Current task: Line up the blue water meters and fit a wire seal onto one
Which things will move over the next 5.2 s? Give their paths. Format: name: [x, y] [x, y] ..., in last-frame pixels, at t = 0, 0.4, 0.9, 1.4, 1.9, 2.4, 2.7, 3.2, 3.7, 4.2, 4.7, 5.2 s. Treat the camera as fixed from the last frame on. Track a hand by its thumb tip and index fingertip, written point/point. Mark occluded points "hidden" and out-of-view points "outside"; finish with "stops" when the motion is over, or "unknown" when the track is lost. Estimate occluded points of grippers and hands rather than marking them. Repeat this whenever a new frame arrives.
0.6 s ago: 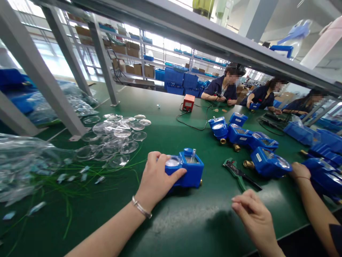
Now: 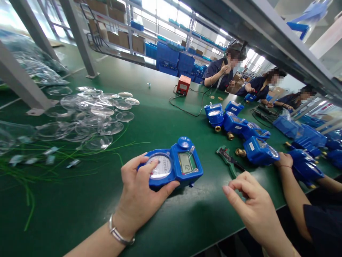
blue water meter: [171, 166] [169, 167] [169, 169] [169, 157] stops
green wire seal with clear tag: [191, 186] [191, 186] [191, 186] [191, 186] [191, 179] [192, 166] [200, 176] [221, 205] [206, 194] [191, 200] [187, 202] [189, 201]
left hand: [174, 183]/[156, 162] [174, 184]/[157, 164] [169, 184]/[167, 169] [170, 220]/[179, 215] [190, 193]/[182, 177] [196, 170]/[197, 179] [173, 194]/[166, 210] [169, 218]/[158, 234] [179, 208]/[189, 182] [175, 212]/[175, 225] [174, 211]/[174, 222] [175, 208]/[176, 220]
right hand: [226, 190]/[230, 200] [222, 186]/[227, 196] [224, 188]/[229, 196] [204, 192]/[206, 197] [199, 189]/[197, 189] [209, 169]/[205, 163] [212, 180]/[209, 171] [224, 208]/[222, 201] [210, 196]/[206, 182] [195, 213]/[199, 196] [191, 212]/[196, 198] [191, 211]/[196, 197]

